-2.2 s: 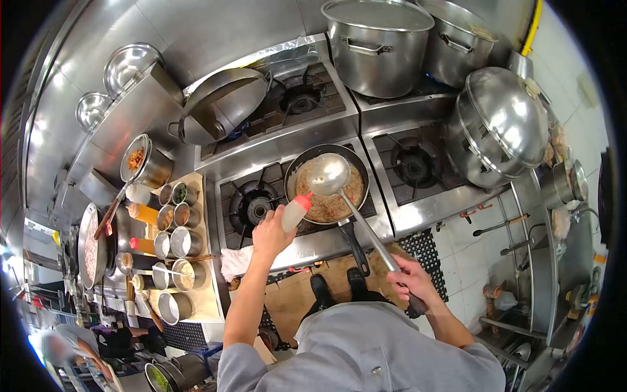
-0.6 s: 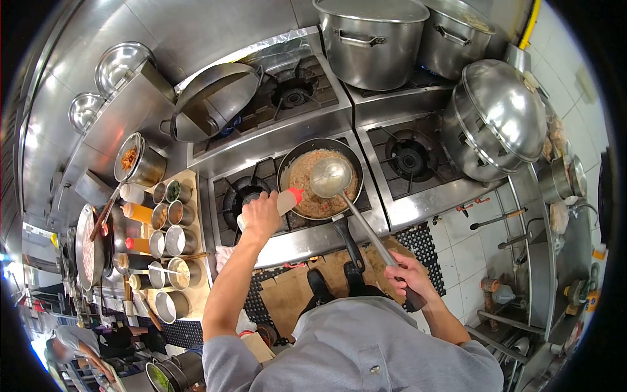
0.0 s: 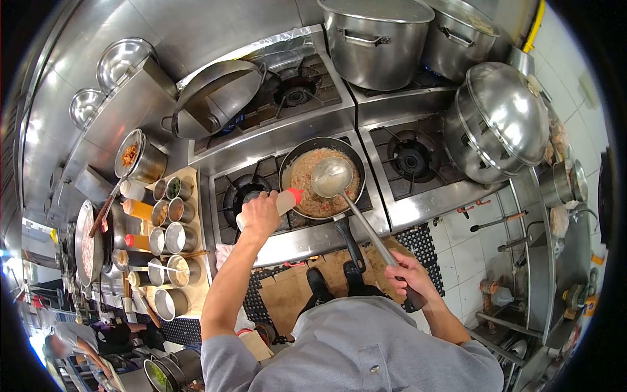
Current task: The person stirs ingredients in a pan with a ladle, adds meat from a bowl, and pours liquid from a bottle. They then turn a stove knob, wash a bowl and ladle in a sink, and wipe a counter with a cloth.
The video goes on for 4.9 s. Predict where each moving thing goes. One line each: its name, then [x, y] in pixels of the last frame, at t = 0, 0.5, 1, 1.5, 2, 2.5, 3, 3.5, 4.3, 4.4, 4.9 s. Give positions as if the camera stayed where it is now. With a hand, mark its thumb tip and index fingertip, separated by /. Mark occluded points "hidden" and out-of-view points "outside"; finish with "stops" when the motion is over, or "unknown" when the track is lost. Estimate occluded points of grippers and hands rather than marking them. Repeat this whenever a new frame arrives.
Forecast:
translucent squeeze bottle with red cap: [278, 204] [276, 205] [276, 206] [218, 239] [83, 269] [82, 235] [118, 224] [132, 225] [140, 227] stops
long steel ladle: [358, 214] [354, 212] [349, 208] [357, 185] [328, 199] [292, 213] [289, 210] [291, 210] [296, 196] [304, 185] [353, 168]
right hand: [390, 270]/[382, 253] [388, 266]/[380, 251] [388, 259]/[379, 246] [402, 259]/[400, 231] [369, 274]/[372, 252] [333, 288]/[345, 266] [319, 296]/[335, 273] [319, 298]/[334, 276] [342, 279]/[349, 254] [353, 267]/[359, 242] [414, 218]/[406, 196]

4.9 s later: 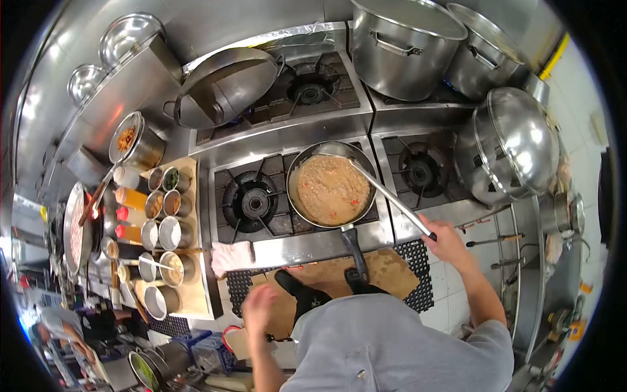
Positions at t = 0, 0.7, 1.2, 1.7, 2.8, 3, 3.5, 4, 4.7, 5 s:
long steel ladle: [374, 182] [349, 200] [366, 177] [359, 180] [374, 194] [366, 193] [361, 197] [361, 197] [361, 197] hidden
left hand: [264, 292]/[266, 287] [342, 272]/[344, 272] [308, 324]/[310, 326] [314, 322]/[312, 324] [311, 338]/[312, 341] [311, 338]/[310, 341] [309, 335]/[309, 339] [334, 301]/[336, 303] [447, 280]/[442, 280] [455, 278]/[451, 279]
right hand: [426, 238]/[422, 215] [415, 252]/[407, 231] [425, 234]/[419, 213] [420, 233]/[411, 214] [453, 234]/[439, 221] [441, 235]/[428, 219] [449, 265]/[454, 245] [410, 361]/[406, 362] [459, 343]/[462, 339] [528, 315]/[527, 313]

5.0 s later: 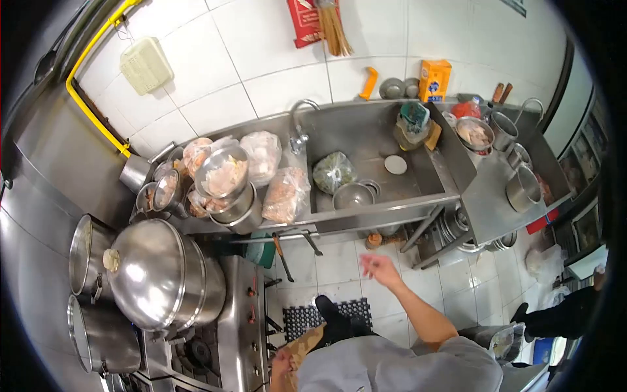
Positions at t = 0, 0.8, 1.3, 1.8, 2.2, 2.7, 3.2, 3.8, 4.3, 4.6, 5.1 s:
steel mixing bowl: [354, 197] [354, 197] [356, 194] [347, 152] [346, 163] [348, 162] [341, 159] [350, 139] [363, 125] [362, 129] [373, 162]
scouring sponge: [414, 116] [414, 116] [414, 116] [414, 116] [414, 116] [414, 116] [414, 116] [414, 116] [417, 116] [413, 103] [371, 167]
left hand: [290, 354]/[291, 356] [280, 300]/[283, 301] [333, 142]/[333, 143] [336, 128]/[338, 131] [332, 139]/[332, 143] [332, 128]/[331, 132] [334, 128]/[333, 130] [335, 143]/[337, 138] [348, 131]/[350, 129] [348, 138]/[348, 130] [358, 161]/[355, 164]
right hand: [362, 264]/[360, 259] [301, 131]/[300, 140] [366, 194]/[370, 195] [360, 154]/[360, 150] [360, 158]/[358, 155] [363, 165]/[362, 162] [359, 166]/[356, 165] [382, 100]/[379, 95] [415, 122]/[415, 123] [414, 104]/[414, 98] [374, 170]/[370, 162]

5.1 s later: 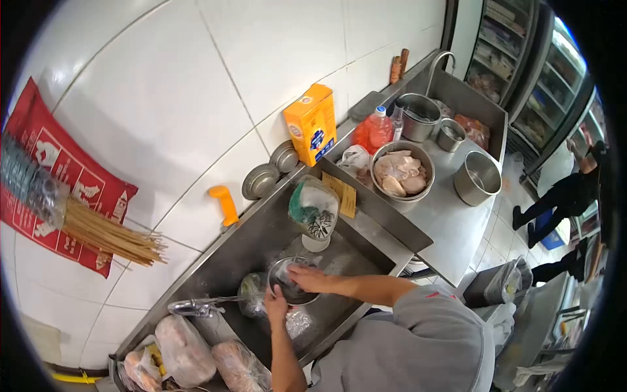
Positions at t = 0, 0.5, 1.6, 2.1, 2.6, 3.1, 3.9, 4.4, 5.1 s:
steel mixing bowl: [293, 280] [291, 286] [270, 272] [267, 292] [266, 310] [260, 309] [265, 291] [261, 306] [262, 293]
scouring sponge: [292, 274] [288, 279] [275, 291] [281, 220] [311, 198] stops
left hand: [276, 286]/[275, 285] [271, 287]/[274, 289] [257, 291]/[250, 268] [247, 298]/[243, 287] [249, 322]/[249, 322] [253, 327]/[247, 321] [248, 306]/[243, 304] [244, 318]/[237, 319] [257, 303]/[260, 298]
right hand: [299, 285]/[289, 278] [294, 289]/[288, 287] [283, 283]/[290, 283] [293, 235]/[279, 222] [238, 300]/[237, 299] [262, 294]/[251, 275] [240, 309]/[238, 306] [273, 295]/[272, 289] [233, 310]/[232, 307]

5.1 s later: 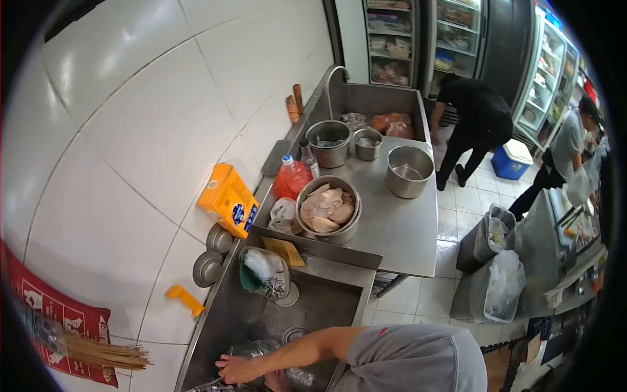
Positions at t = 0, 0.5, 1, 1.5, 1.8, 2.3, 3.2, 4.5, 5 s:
steel mixing bowl: [261, 359] [259, 348] [263, 362] [258, 365] [266, 361] [267, 367] [255, 367] [401, 361] [498, 370]
left hand: [260, 369]/[262, 364] [256, 367]/[252, 364] [263, 376]/[254, 377] [268, 371]/[272, 365] [248, 373]/[244, 370] [237, 357]/[237, 356] outside [238, 381]/[235, 368] [452, 350]/[446, 343]
right hand: [237, 383]/[236, 381] [240, 380]/[242, 378] [268, 351]/[265, 348] [245, 388]/[240, 383] [255, 371]/[252, 369] [278, 353]/[282, 354] [255, 348]/[243, 345] [417, 354]/[423, 335] [495, 383]/[495, 380]

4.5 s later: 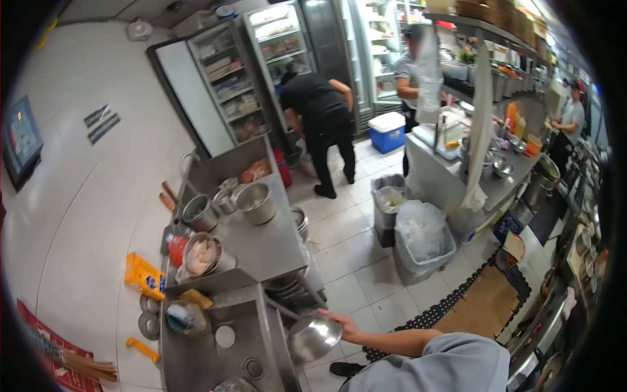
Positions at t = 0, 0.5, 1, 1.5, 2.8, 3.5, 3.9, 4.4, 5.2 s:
steel mixing bowl: [315, 338] [472, 292] [501, 314] [528, 260] [512, 157] hidden hidden hidden hidden
purple cloth: hidden [499, 141] [499, 141] [499, 141] [499, 141] [499, 141] [499, 141] [499, 141] [505, 164]
left hand: outside [343, 307]/[336, 304] [404, 327]/[400, 329] [488, 233]/[486, 234] [507, 153]/[503, 154] [507, 132]/[506, 132] [511, 123]/[509, 124] [519, 154]/[517, 158] [508, 201]/[505, 204]
right hand: [324, 326]/[319, 310] [481, 302]/[479, 300] [498, 324]/[494, 326] [530, 270]/[527, 273] [524, 162]/[522, 167] [521, 159]/[522, 162] [523, 159]/[523, 160] [521, 158]/[521, 159] [506, 171]/[504, 165]

